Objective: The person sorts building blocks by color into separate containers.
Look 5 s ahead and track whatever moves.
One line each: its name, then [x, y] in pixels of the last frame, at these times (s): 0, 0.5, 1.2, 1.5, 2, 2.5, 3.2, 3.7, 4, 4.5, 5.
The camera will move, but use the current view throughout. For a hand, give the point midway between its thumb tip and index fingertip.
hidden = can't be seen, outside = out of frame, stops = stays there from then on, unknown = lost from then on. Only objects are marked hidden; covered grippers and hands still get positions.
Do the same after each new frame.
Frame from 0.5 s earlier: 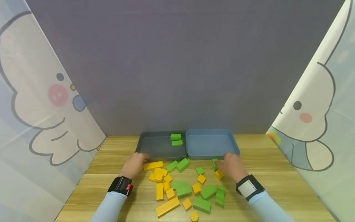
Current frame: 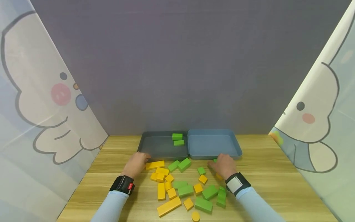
flat green rectangular block: [215, 161] [215, 162] [214, 160] [211, 156] [188, 146] [173, 148] [176, 149] [178, 149] stops
right hand: [215, 169] [217, 169] [217, 167] [212, 162] [188, 151] [173, 152] [177, 154] [179, 149] [190, 146] [209, 160] [224, 194]

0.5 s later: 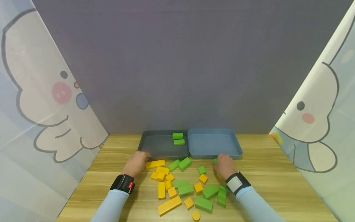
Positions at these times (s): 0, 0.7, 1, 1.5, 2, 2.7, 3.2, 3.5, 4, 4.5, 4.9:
flat green rectangular block: [215, 161] [215, 159] [211, 156] [189, 145] [174, 147] [176, 148] [179, 149] stops
right hand: [217, 169] [218, 166] [212, 162] [189, 150] [173, 151] [177, 153] [180, 148] [190, 145] [209, 159] [224, 194] [225, 202]

